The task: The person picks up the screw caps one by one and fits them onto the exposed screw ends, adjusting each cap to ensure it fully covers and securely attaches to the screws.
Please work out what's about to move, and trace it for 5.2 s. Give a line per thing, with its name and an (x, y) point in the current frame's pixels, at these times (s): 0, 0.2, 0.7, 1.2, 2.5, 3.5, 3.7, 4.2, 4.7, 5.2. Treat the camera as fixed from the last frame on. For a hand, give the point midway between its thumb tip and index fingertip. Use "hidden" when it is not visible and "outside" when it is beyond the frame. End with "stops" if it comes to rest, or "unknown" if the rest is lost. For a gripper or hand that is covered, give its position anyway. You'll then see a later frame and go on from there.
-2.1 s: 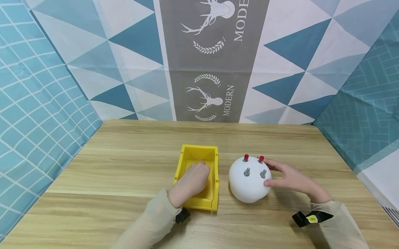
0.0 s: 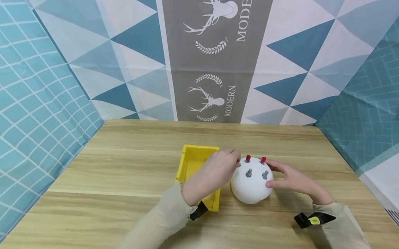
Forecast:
small red screw cap: hidden (241, 160) (248, 160) (257, 164) (267, 170) hidden hidden hidden hidden hidden
left hand: (236, 165) (240, 162) (246, 162) (255, 166) (265, 171) stops

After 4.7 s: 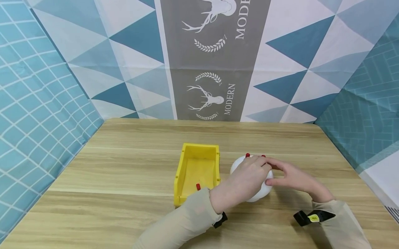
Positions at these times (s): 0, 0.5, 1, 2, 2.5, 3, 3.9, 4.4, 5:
left hand: (266, 174) (266, 171) (262, 168) (227, 165) (213, 166) (207, 174) (201, 181) stops

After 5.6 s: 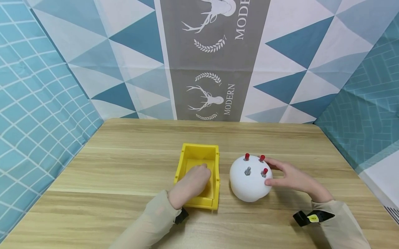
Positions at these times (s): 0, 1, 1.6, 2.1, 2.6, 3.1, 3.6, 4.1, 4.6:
left hand: (201, 178) (209, 169) (215, 166) (221, 163) (231, 164) (242, 168) (248, 168) (251, 167) (253, 169)

